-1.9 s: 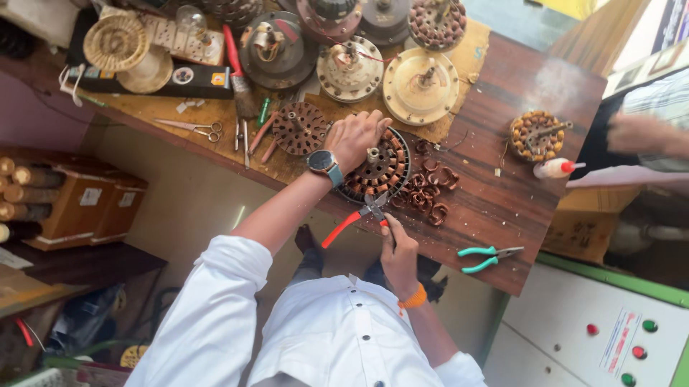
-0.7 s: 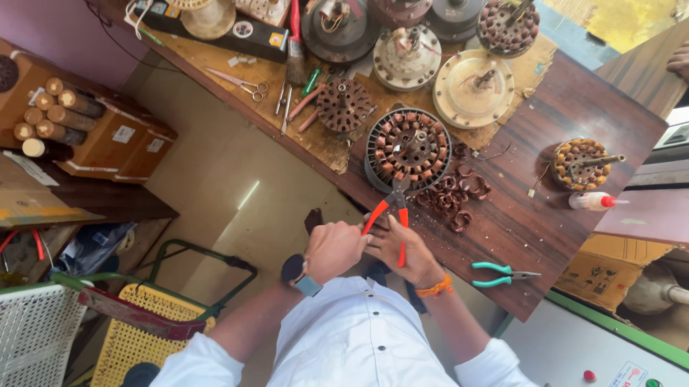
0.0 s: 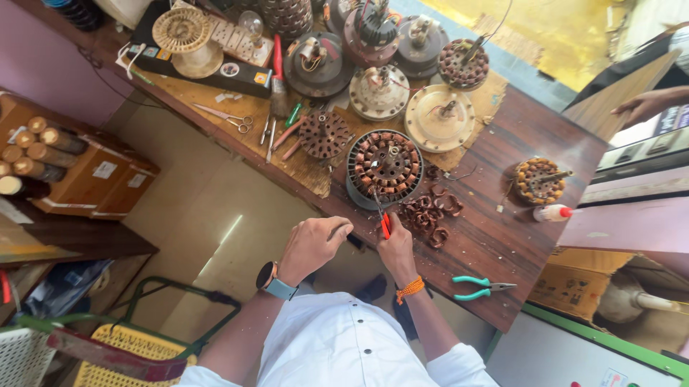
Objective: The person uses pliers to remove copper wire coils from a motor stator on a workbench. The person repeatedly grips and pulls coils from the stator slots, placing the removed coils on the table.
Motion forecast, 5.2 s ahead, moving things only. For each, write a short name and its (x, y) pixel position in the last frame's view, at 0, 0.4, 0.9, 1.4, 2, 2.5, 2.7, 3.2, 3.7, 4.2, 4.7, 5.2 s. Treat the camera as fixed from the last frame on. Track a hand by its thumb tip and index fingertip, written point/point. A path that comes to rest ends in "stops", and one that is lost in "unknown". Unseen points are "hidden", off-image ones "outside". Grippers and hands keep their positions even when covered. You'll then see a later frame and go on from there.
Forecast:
red-handled cutting pliers: (384, 220) (420, 222) (416, 217) (390, 218) (381, 218) (387, 211) (386, 204) (386, 214) (385, 214) (383, 213) (394, 213) (425, 206)
left hand: (350, 230)/(349, 227) (399, 233)/(408, 236) (394, 231)/(378, 253) (384, 171)/(385, 133) (412, 168)/(417, 146) (409, 162)/(416, 147) (406, 158)/(405, 129) (350, 248)/(346, 251) (358, 246)/(351, 257) (342, 237)/(342, 240) (382, 227)/(383, 225) (407, 217)/(400, 240)
right hand: (380, 228)/(384, 221) (422, 228)/(421, 223) (426, 227)/(424, 221) (406, 234)/(399, 227) (394, 222)/(395, 217) (400, 219)/(402, 223) (400, 215)/(399, 214) (400, 225)/(396, 216) (389, 217)/(358, 226) (371, 221)/(372, 225) (393, 221)/(393, 221) (433, 215)/(438, 202)

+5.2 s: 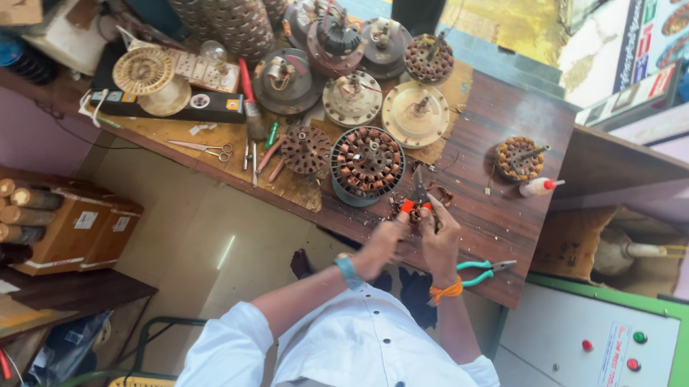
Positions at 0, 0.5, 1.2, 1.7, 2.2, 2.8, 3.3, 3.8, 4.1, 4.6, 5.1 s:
red-handled cutting pliers: (417, 202) (377, 211) (367, 222) (372, 211) (373, 202) (384, 203) (374, 212) (374, 209) (378, 208) (417, 205) (383, 211)
motor stator with copper coils: (369, 159) (370, 161) (367, 173) (365, 168) (367, 158) stops
left hand: (401, 216)/(399, 239) (365, 170)/(361, 136) (386, 170)/(392, 144) (384, 160)/(388, 142) (345, 165)/(338, 154) (371, 255)/(372, 258) (363, 254)/(351, 265) (359, 254)/(355, 254) (363, 224)/(362, 215) (404, 210)/(403, 236) (356, 193)/(350, 171)
right hand: (425, 210)/(428, 196) (396, 224)/(390, 214) (380, 230)/(382, 221) (390, 222)/(391, 210) (396, 218)/(389, 204) (395, 210)/(387, 206) (375, 223)/(358, 223) (365, 218)/(363, 214) (372, 218)/(373, 218) (422, 206)/(424, 188) (399, 218)/(395, 209)

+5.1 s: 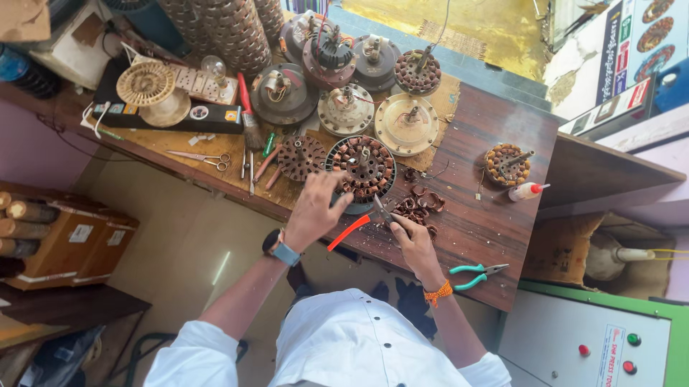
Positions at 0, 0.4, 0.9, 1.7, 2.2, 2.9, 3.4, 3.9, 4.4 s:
red-handled cutting pliers: (378, 217) (381, 214) (371, 225) (372, 216) (370, 217) (368, 222) (382, 211) (407, 203) (383, 214)
left hand: (350, 199)/(344, 178) (386, 165)/(383, 140) (383, 176)/(387, 152) (381, 166)/(380, 136) (345, 259)/(342, 267) (347, 255)/(344, 258) (347, 248)/(344, 248) (393, 214)/(399, 236) (352, 213)/(343, 205)
right hand: (393, 224)/(389, 215) (394, 219)/(383, 220) (383, 226)/(382, 224) (386, 216)/(382, 215) (382, 226)/(375, 218) (363, 233)/(359, 239) (381, 221)/(385, 215) (416, 206)/(408, 199) (403, 222)/(392, 215)

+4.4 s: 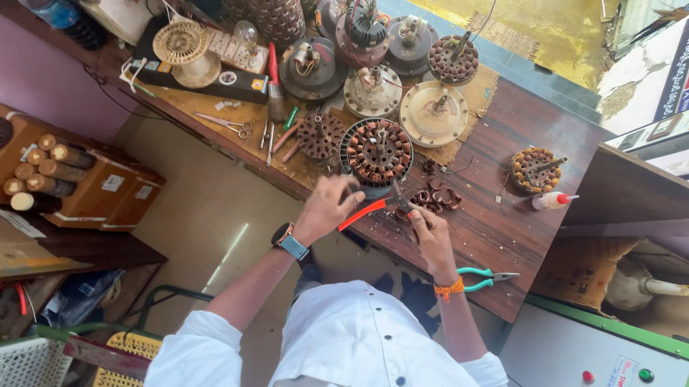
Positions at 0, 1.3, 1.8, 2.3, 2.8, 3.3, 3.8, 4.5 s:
red-handled cutting pliers: (395, 203) (390, 213) (383, 214) (380, 202) (381, 196) (388, 201) (385, 205) (409, 206)
motor stator with copper coils: (378, 149) (380, 163) (380, 166) (376, 158) (380, 154) stops
left hand: (363, 196)/(355, 188) (399, 159)/(408, 132) (400, 164)/(410, 139) (395, 159)/(411, 142) (388, 147)/(388, 118) (372, 247)/(364, 257) (360, 244)/(350, 253) (359, 237)/(358, 233)
right hand: (414, 213)/(405, 206) (410, 223)/(393, 220) (399, 222)/(395, 232) (391, 213)/(394, 207) (401, 206)/(397, 197) (401, 207)/(390, 203) (383, 214)/(370, 216) (401, 212)/(410, 199)

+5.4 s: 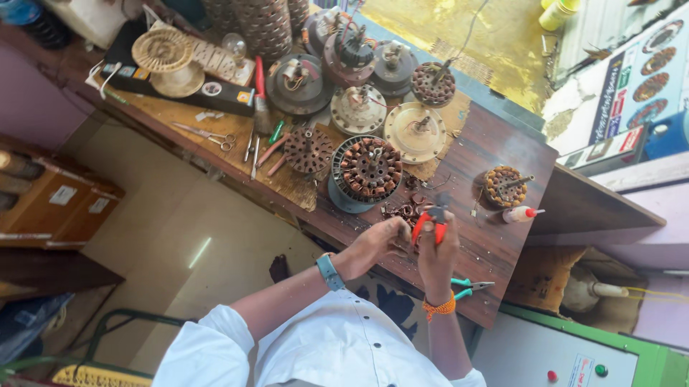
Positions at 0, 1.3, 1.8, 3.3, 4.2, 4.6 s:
red-handled cutting pliers: (433, 221) (379, 214) (375, 216) (383, 216) (376, 218) (373, 221)
left hand: (404, 225)/(409, 231) (384, 172)/(382, 134) (388, 175)/(394, 155) (364, 259)/(359, 265) (382, 188)/(358, 139) (372, 180)/(349, 135)
right hand: (429, 219)/(429, 209) (394, 231)/(391, 216) (387, 227)/(386, 217) (397, 224)/(392, 210) (378, 223)/(354, 225) (373, 229)/(347, 231)

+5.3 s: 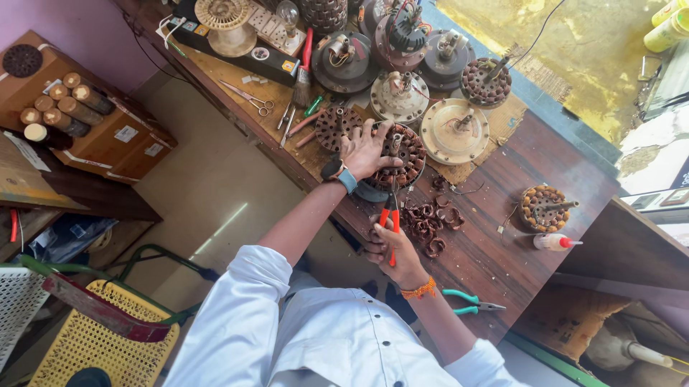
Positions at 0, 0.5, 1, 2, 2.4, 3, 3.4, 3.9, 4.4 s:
red-handled cutting pliers: (390, 216) (407, 223) (487, 243) (490, 259) stops
motor stator with copper coils: (393, 155) (393, 152) (392, 152) (452, 164) (406, 159) (395, 163) stops
teal-handled long-nose pliers: (475, 304) (475, 304) (475, 304) (475, 304) (475, 304) (470, 299) (472, 307) (469, 288) (418, 213)
left hand: (403, 164)/(391, 120) (401, 157)/(389, 116) (402, 133)/(394, 127) (395, 132)/(395, 112) (336, 139)/(338, 127) (361, 142)/(365, 130) (370, 154)/(374, 138) (389, 140)/(393, 124) (411, 126)/(407, 129)
right hand: (379, 229)/(376, 223) (403, 235)/(416, 215) (475, 240)/(494, 232) (461, 155)/(468, 143) (383, 178)/(406, 133) (462, 309)/(463, 305) (464, 295)/(492, 316) (475, 288)/(479, 282) (412, 226)/(423, 207)

